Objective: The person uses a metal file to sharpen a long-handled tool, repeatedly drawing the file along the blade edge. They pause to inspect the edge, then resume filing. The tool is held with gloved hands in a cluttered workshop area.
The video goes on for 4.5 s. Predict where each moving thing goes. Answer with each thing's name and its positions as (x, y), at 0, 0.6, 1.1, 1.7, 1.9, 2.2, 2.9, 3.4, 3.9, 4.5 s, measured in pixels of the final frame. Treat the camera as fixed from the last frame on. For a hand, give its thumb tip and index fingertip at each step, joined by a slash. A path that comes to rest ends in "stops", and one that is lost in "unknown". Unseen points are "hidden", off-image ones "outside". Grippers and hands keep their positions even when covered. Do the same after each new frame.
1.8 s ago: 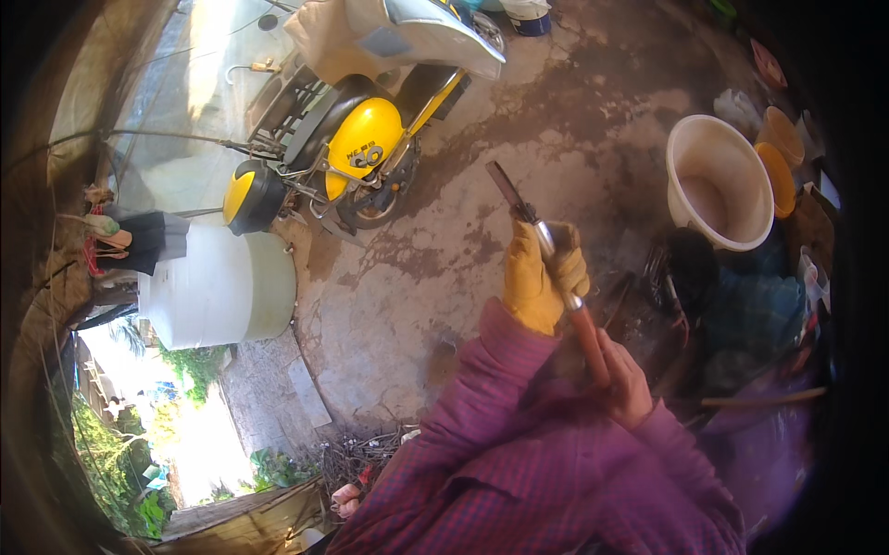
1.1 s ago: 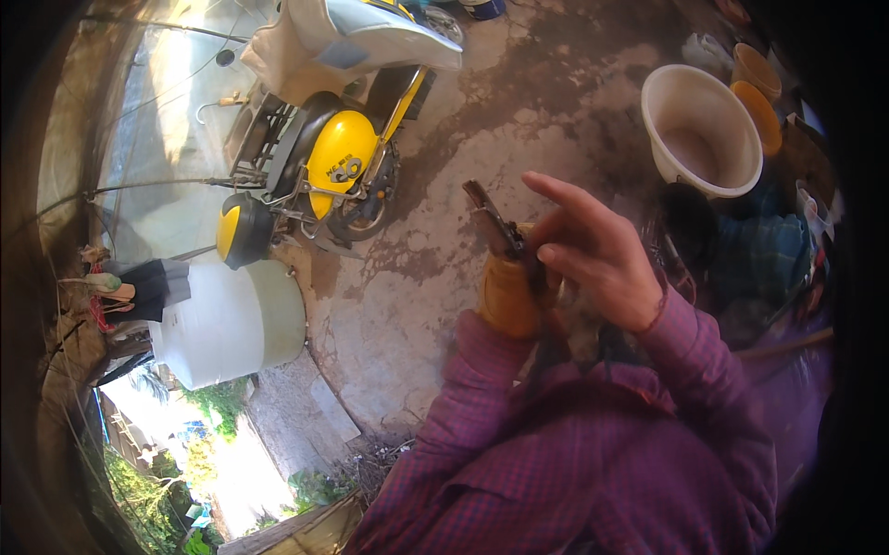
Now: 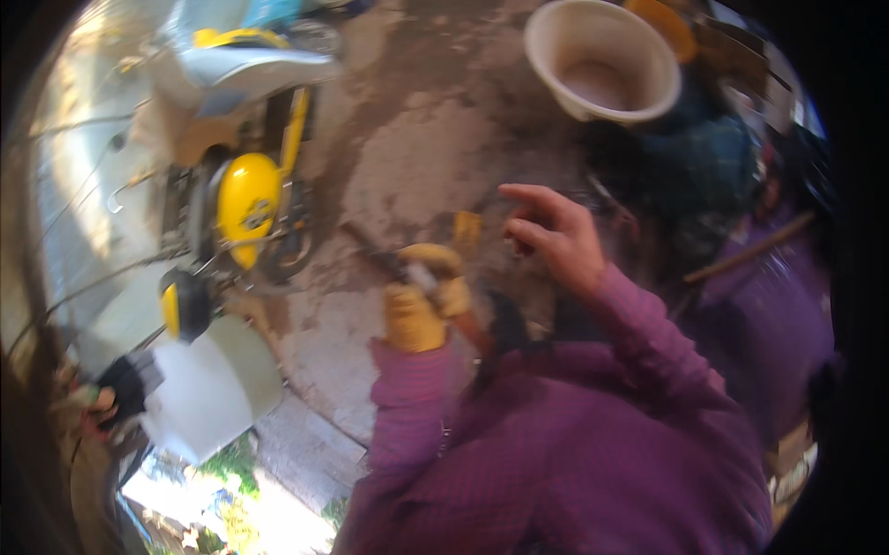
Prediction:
orange-handled long pruning shears: (428, 287) (463, 268) (451, 253) (369, 277) (323, 283) (295, 298) (303, 326) (284, 311) (285, 317) (297, 322)
dark red-handled long pruning shears: (608, 198) (596, 198) (592, 194) (499, 210) (417, 225) (378, 283) (403, 292) (419, 276) (390, 283) (384, 322)
left hand: (380, 266)/(432, 258) (421, 256)/(470, 268) (403, 248)/(459, 255) (318, 281)/(373, 220) (266, 282)/(312, 219) (246, 291)/(292, 279) (239, 323)/(279, 272) (228, 306)/(277, 264) (237, 310)/(279, 265) (251, 320)/(281, 274)
right hand: (519, 230)/(508, 195) (610, 225)/(627, 216) (616, 227)/(616, 232) (567, 280)/(544, 265) (517, 328)/(481, 277) (504, 399)/(457, 327) (501, 369)/(492, 295) (518, 380)/(485, 298) (553, 452)/(528, 402) (572, 478)/(549, 445)

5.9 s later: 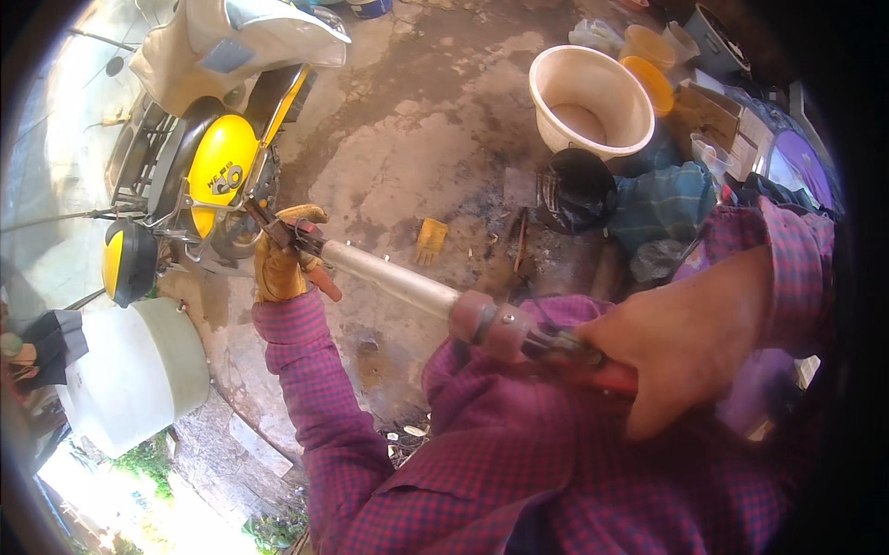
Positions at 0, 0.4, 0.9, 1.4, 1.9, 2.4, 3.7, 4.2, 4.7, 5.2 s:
orange-handled long pruning shears: (294, 254) (298, 254) (309, 254) (320, 255) (297, 256) (281, 270) (328, 256) (327, 255) (318, 278) (306, 299)
dark red-handled long pruning shears: (399, 282) (422, 291) (420, 291) (413, 282) (389, 268) (376, 273) (373, 253) (373, 246) (397, 213) (418, 189)
left hand: (285, 236)/(309, 212) (290, 227)/(321, 222) (294, 237)/(317, 219) (290, 222)/(323, 213) (274, 223)/(299, 214) (277, 239)/(292, 231) (243, 231)/(298, 217) (221, 236)/(290, 188) (207, 257)/(282, 166) (205, 272)/(297, 170)
right hand: (638, 429)/(625, 396) (631, 459)/(614, 429) (592, 477)/(587, 415) (578, 453)/(584, 403) (615, 443)/(627, 403) (651, 454)/(643, 396) (556, 340)/(557, 307) (545, 298)/(540, 258) (544, 185)/(521, 139) (568, 118)/(538, 57)

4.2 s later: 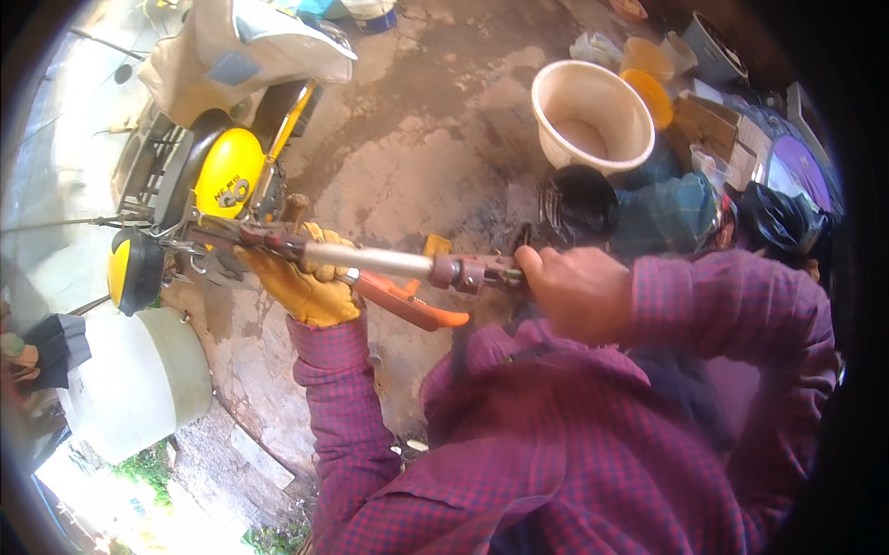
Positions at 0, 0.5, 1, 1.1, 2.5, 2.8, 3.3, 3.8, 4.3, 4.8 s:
orange-handled long pruning shears: (333, 269) (326, 291) (315, 310) (315, 306) (263, 309) (261, 322) (294, 339) (304, 344) (251, 317) (224, 324)
dark red-handled long pruning shears: (378, 261) (401, 229) (422, 206) (417, 221) (401, 315) (403, 318) (404, 275) (415, 237) (402, 318) (410, 354)
left hand: (231, 249)/(298, 203) (218, 268)/(292, 182) (217, 282)/(307, 187) (212, 303)/(290, 190) (218, 347)/(257, 287) (236, 350)/(264, 313) (230, 366)/(282, 344) (216, 360)/(297, 368) (205, 355)/(253, 315) (183, 355)/(207, 296)
right hand: (545, 311)/(539, 272) (544, 201)/(521, 157) (566, 136)/(537, 77) (569, 166)/(539, 102) (543, 296)/(532, 227) (531, 289)/(526, 226) (564, 197)/(536, 133) (583, 134)/(558, 46) (531, 294)/(522, 217) (533, 364)/(533, 287)

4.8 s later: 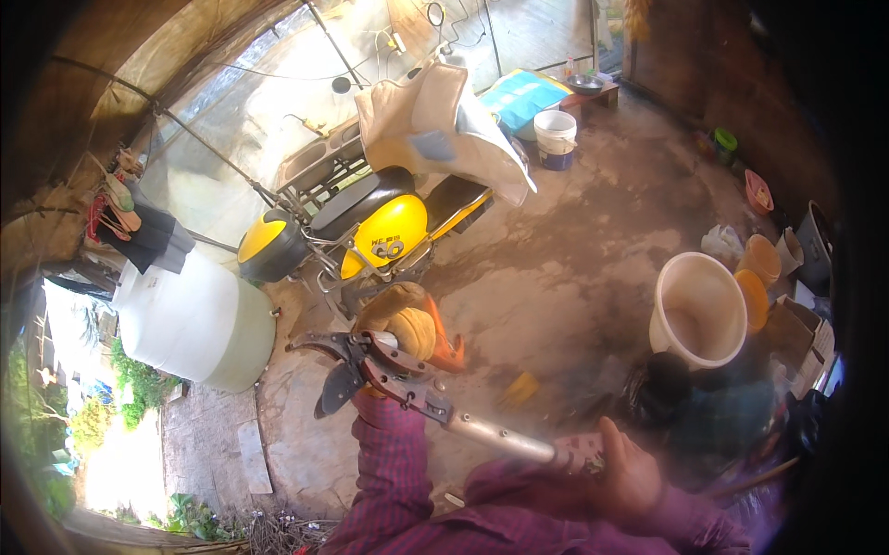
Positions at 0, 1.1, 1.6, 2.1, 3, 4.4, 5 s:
orange-handled long pruning shears: (392, 343) (386, 354) (390, 340) (374, 317) (407, 323) (370, 306) (363, 300)
dark red-handled long pruning shears: (500, 437) (509, 428) (494, 398) (491, 404) (476, 369) (478, 388) (470, 384)
left hand: (343, 342)/(391, 317) (365, 341)/(392, 309) (347, 333)/(414, 305) (391, 306)/(386, 298) (343, 291)/(414, 263) (325, 282)/(395, 257) (370, 272)/(396, 252)
right hand: (581, 479)/(607, 422) (590, 505)/(586, 470) (572, 463)/(573, 437) (606, 518)/(597, 478) (587, 445)/(588, 420) (617, 505)/(612, 494) (623, 510)/(612, 495)

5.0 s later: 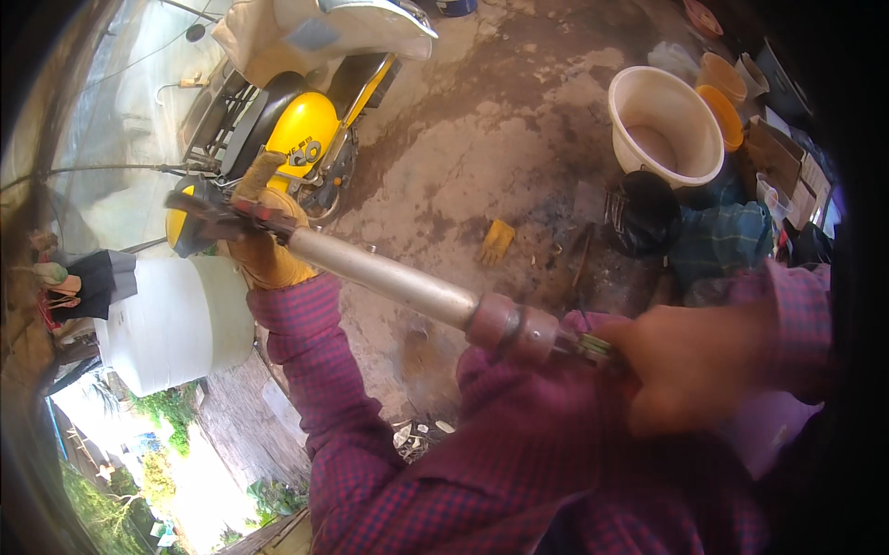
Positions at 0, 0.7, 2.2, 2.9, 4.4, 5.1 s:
orange-handled long pruning shears: (250, 230) (264, 237) (350, 275) (341, 302) (305, 282) (275, 286)
dark red-handled long pruning shears: (389, 279) (405, 293) (416, 244) (464, 193) (475, 320) (426, 343)
left hand: (240, 198)/(266, 161) (270, 205)/(271, 189) (226, 246)/(313, 172) (260, 258)/(364, 240) (278, 288)/(317, 241) (261, 264)/(294, 244)
right hand: (640, 408)/(622, 379) (626, 410)/(605, 384) (565, 272)/(554, 242) (606, 148)/(574, 98) (640, 404)/(613, 383) (639, 448)/(614, 420)

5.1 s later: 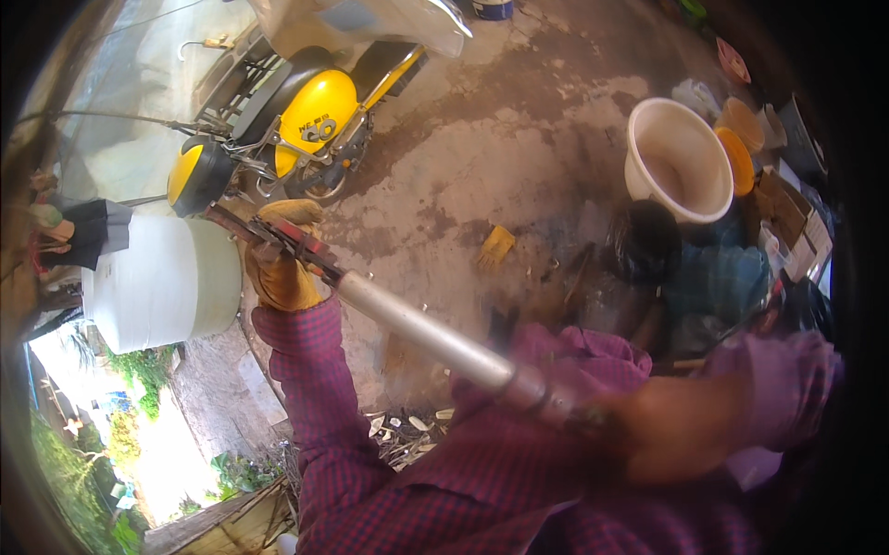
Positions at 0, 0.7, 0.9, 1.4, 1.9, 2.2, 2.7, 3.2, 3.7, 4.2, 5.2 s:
orange-handled long pruning shears: (278, 254) (298, 246) (296, 243) (293, 232) (309, 221) (314, 219) (308, 216) (321, 226) (354, 248) (292, 231) (346, 232)
dark red-handled long pruning shears: (428, 333) (411, 327) (408, 329) (413, 315) (431, 305) (444, 295) (442, 292) (427, 279) (416, 255) (407, 281) (417, 251)
left hand: (268, 228)/(303, 215) (285, 230)/(319, 208) (283, 228)/(315, 209) (308, 207)/(316, 200) (294, 189)/(327, 190) (296, 188)/(329, 181) (292, 188)/(318, 178) (247, 197)/(305, 181) (257, 213)/(331, 196) (289, 203)/(309, 198) (265, 199)/(317, 176)
right hand: (628, 461)/(604, 432) (610, 471)/(590, 418) (599, 483)/(575, 412) (593, 471)/(578, 416) (588, 453)/(571, 415) (570, 458)/(570, 402) (572, 417)/(576, 396) (561, 379)/(562, 360) (546, 319)/(548, 300) (621, 408)/(625, 403) (574, 340)/(577, 336)

